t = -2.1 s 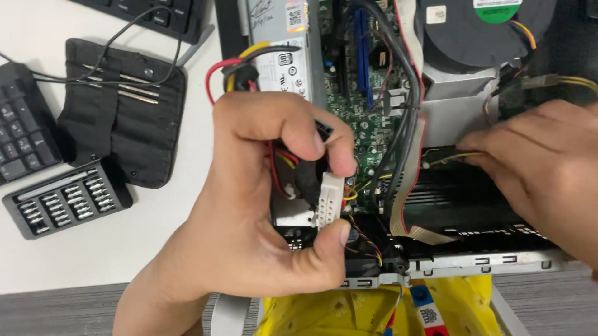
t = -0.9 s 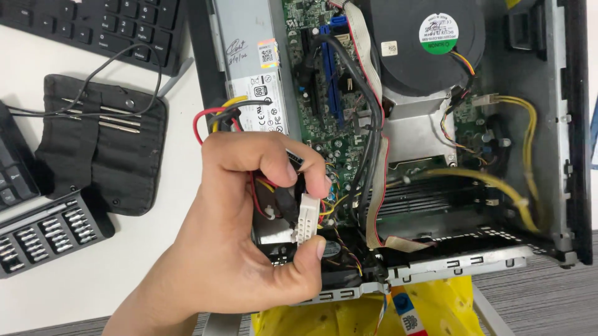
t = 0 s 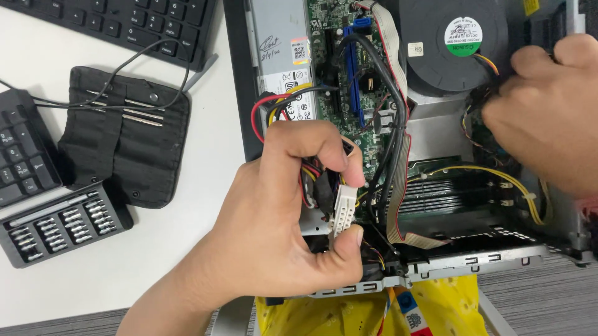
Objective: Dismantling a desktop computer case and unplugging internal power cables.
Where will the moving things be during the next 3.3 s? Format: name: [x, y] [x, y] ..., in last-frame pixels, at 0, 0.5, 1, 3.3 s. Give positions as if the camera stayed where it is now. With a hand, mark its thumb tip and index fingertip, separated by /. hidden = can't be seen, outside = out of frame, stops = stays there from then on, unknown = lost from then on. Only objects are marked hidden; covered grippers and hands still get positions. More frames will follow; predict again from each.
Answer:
multicolored power cable bundle with large white connector: [335, 200] [347, 198] [345, 200] [368, 183]
yellow and black power cable with small white plug: [486, 170] [480, 174] [482, 168] [538, 140]
left hand: [363, 230]/[327, 151] [371, 224]/[349, 144] [368, 219]/[343, 137] [383, 189]/[354, 116]
right hand: [520, 120]/[534, 127] [510, 120]/[526, 126] [529, 101]/[539, 100] outside

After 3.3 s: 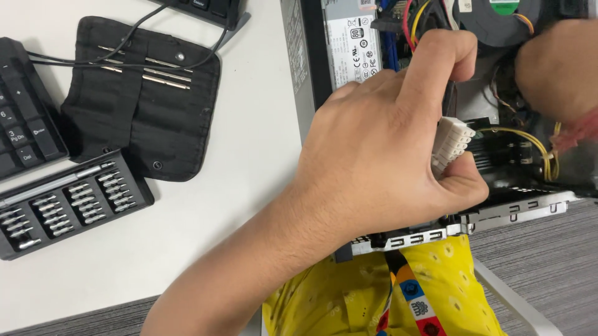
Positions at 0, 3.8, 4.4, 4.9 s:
multicolored power cable bundle with large white connector: [449, 142] [443, 133] [437, 138] [428, 139]
left hand: [452, 152]/[455, 72] [480, 202]/[450, 165] [438, 194]/[424, 182] [453, 211]/[417, 199]

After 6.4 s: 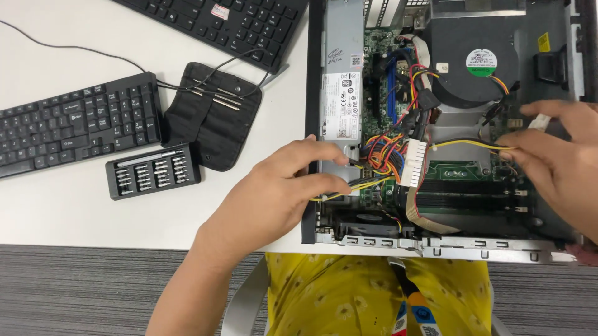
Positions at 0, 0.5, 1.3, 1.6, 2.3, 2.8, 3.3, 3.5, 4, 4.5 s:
yellow and black power cable with small white plug: [462, 142] [460, 149] [453, 154] [455, 153] [374, 196] [373, 189] [371, 201] [373, 194] [378, 190] [382, 201]
left hand: [311, 189]/[336, 190] [354, 234]/[332, 208] [331, 214]/[323, 211] [332, 212]/[323, 210] [379, 233]/[355, 227] [383, 232]/[351, 230] [376, 229]/[349, 232] [379, 223]/[352, 228] [371, 211]/[356, 182] [341, 215]/[348, 189]
right hand: [510, 150]/[509, 137] [510, 158]/[504, 148] [504, 160]/[489, 144] [516, 157]/[499, 145] [375, 111]/[334, 84] [392, 104]/[344, 84] [380, 43]/[365, 1] [368, 23]/outside [364, 39]/[369, 24] [374, 28]/[380, 22]

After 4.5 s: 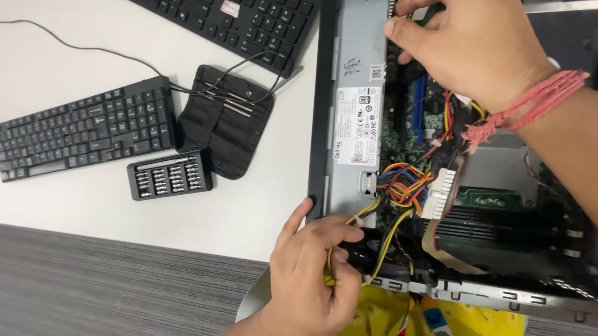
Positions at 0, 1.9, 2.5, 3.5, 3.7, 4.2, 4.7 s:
yellow and black power cable with small white plug: [385, 247] [379, 239] [362, 255] [397, 253] [409, 253] [400, 271] [404, 295]
gray Dell power supply unit: [359, 105] [359, 105] [359, 105] [359, 105] [359, 105] [340, 102] [355, 106]
left hand: [338, 255]/[345, 231] [350, 260]/[355, 241] [416, 323]/[414, 265] [428, 283]/[433, 250] [440, 294]/[442, 261] [398, 300]/[420, 274] [316, 274]/[285, 217]

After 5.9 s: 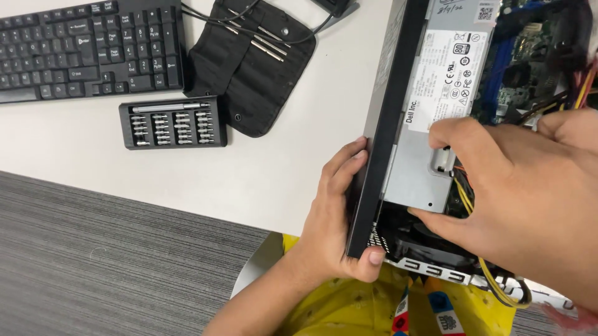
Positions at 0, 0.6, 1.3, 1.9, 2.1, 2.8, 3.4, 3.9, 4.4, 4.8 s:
gray Dell power supply unit: [450, 65] [442, 81] [429, 72] [430, 84] [433, 91] [427, 87] [435, 86] [434, 77] [438, 65] [440, 72]
left hand: [386, 249]/[353, 157] [387, 246]/[354, 153] [382, 262]/[346, 156] [383, 252]/[346, 154] [385, 254]/[345, 154] [382, 257]/[343, 153] [385, 258]/[349, 150] [385, 257]/[349, 151] [390, 250]/[353, 154] [393, 240]/[353, 146]
right hand: [417, 211]/[444, 136] [420, 221]/[443, 156] [416, 224]/[432, 163] [424, 238]/[427, 173] [429, 246]/[421, 174] [423, 246]/[421, 176] [434, 245]/[423, 181] [440, 234]/[431, 170] [433, 231]/[434, 170] [439, 231]/[434, 170]

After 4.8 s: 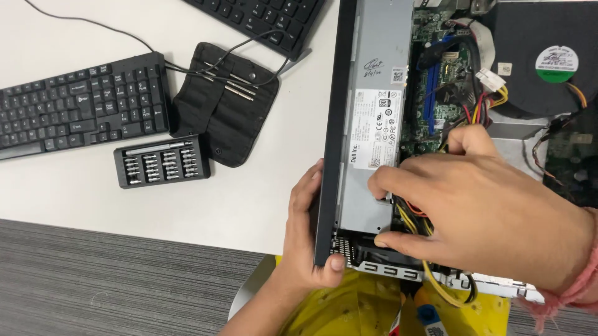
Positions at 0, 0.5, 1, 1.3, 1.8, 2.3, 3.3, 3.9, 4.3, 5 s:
multicolored power cable bundle with large white connector: [413, 208] [438, 203] stops
gray Dell power supply unit: [377, 112] [375, 117] [374, 124] [372, 123] [370, 120] [364, 121] [356, 111] [368, 106] [418, 110] [390, 120]
left hand: [345, 256]/[313, 177] [341, 263]/[312, 174] [339, 258]/[313, 171] [339, 258]/[311, 171] [343, 248]/[313, 170] [348, 247]/[312, 170] [356, 240]/[318, 160] [352, 241]/[319, 159] [364, 262]/[332, 183] [351, 262]/[321, 180]
right hand: [386, 245]/[382, 193] [412, 16]/outside [420, 22]/outside [423, 8]/outside [416, 7]/outside [395, 24]/[408, 1] outside/[380, 6] outside outside/[414, 21] [405, 39]/[406, 22]

